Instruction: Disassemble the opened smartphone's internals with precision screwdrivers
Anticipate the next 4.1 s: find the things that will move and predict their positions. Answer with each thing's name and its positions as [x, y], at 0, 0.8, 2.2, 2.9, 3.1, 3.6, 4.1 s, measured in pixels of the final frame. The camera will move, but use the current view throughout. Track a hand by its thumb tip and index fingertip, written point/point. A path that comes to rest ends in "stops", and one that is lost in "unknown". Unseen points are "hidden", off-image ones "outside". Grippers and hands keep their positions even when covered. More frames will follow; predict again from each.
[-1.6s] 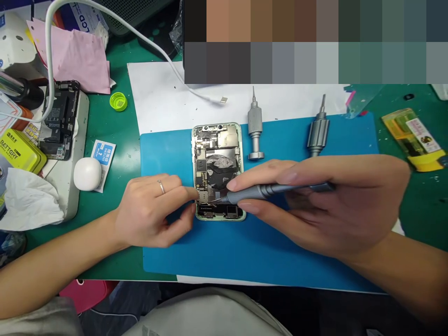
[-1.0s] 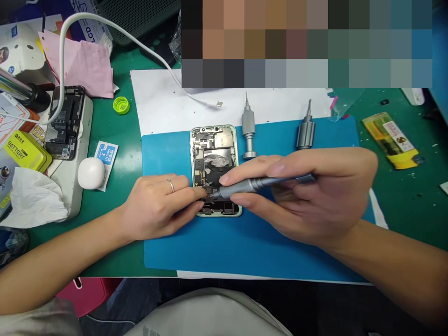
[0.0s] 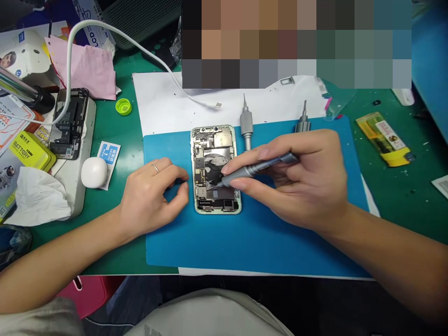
silver-gray precision screwdriver: [252, 170] [268, 162] [266, 141] [282, 140] stops
dark gray precision screwdriver: [303, 122] [303, 122] [303, 122] [303, 122] [350, 148] hidden [445, 191]
left hand: [184, 181]/[186, 183] [185, 185]/[193, 185] [201, 211]/[187, 204] [202, 210]/[187, 204] [202, 210]/[187, 202] [203, 209]/[188, 204] [203, 210]/[193, 196]
right hand: [228, 184]/[253, 167] [242, 171]/[266, 138] [270, 155]/[248, 154] [300, 168]/[283, 157] [322, 167]/[311, 155] [356, 201]/[382, 186] [413, 156]/outside

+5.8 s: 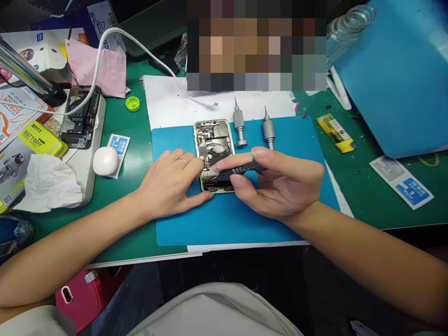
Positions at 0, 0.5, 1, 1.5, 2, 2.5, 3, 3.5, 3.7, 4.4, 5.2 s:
dark gray precision screwdriver: [237, 171] [226, 174] [230, 169] [231, 166] [231, 173] [231, 169] [230, 170] [235, 165] [243, 164] [387, 119] [286, 149]
left hand: [211, 193]/[194, 179] [212, 191]/[194, 180] [211, 191]/[193, 181] [211, 191]/[193, 181] [211, 191]/[193, 181] [211, 191]/[193, 181] [211, 191]/[193, 181] [209, 191]/[193, 181] [210, 192]/[195, 181] [180, 149]/[178, 154] [158, 250]/[141, 224]
right hand: [228, 179]/[258, 158] [222, 180]/[235, 174] [222, 175]/[244, 156] [222, 172]/[243, 157] [225, 178]/[245, 164] [227, 173]/[247, 161] [221, 179]/[256, 158] [223, 174]/[258, 145] [229, 172]/[269, 144] [331, 138]/outside [289, 149]/[274, 133]

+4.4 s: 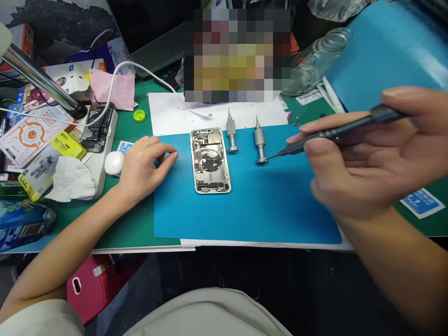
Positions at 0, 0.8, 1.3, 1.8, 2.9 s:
dark gray precision screwdriver: [333, 133] [279, 156] [274, 158] stops
left hand: [177, 154]/[176, 158] [155, 238]/[143, 216] [183, 251]/[166, 209] [178, 235]/[172, 208] [128, 258]/[134, 242]
right hand: [297, 147]/[385, 102] [278, 156]/[267, 141] [310, 223]/[290, 181] [284, 252]/[279, 207] [278, 235]/[281, 206]

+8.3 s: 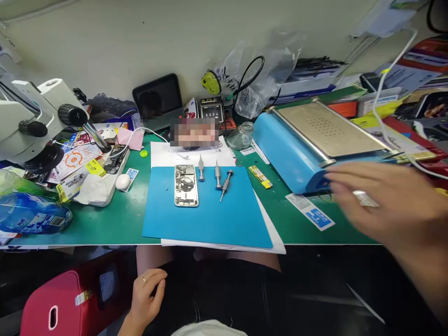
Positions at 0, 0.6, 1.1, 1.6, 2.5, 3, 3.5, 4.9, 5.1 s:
white cigarette pack: [365, 198] [365, 198] [365, 198] [365, 198] [371, 197] [316, 250] [255, 309] [235, 324] [235, 326]
left hand: [159, 279]/[167, 278] [171, 217]/[169, 206] [181, 215]/[173, 201] [183, 211]/[174, 197] [180, 217]/[175, 203] [186, 238]/[190, 229] [235, 307]/[240, 293] [240, 282]/[245, 317] [238, 282]/[240, 312]
right hand: [318, 186]/[307, 186] [286, 219]/[277, 218] [270, 241]/[274, 223] [283, 232]/[275, 219] [340, 196]/[347, 194] unknown

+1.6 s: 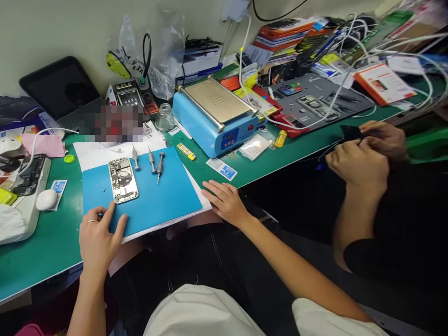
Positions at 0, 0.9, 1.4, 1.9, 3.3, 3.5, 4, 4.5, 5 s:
white cigarette pack: [255, 147] [251, 152] [231, 201] [203, 268] [193, 289] stops
left hand: [123, 214]/[114, 203] [124, 221]/[117, 209] [126, 242]/[130, 230] [192, 273]/[194, 260] [191, 252]/[203, 276] [190, 252]/[200, 274] [190, 253]/[199, 276] stops
right hand: [209, 198]/[199, 191] [237, 157]/[242, 153] unknown

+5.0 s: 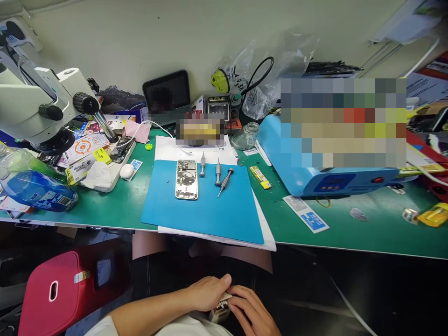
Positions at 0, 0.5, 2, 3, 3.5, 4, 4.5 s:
white cigarette pack: [221, 311] [222, 309] [210, 301] [235, 303] [382, 227] [364, 223] [364, 223]
left hand: [228, 274]/[224, 301] [230, 276]/[227, 305] [209, 286]/[214, 288] [230, 283]/[227, 265] [216, 278]/[222, 277] [231, 287]/[235, 273] [226, 271]/[229, 276]
right hand: [234, 305]/[227, 304] [238, 305]/[232, 301] [217, 289]/[215, 282] [225, 283]/[233, 293] [380, 216]/[380, 233] unknown

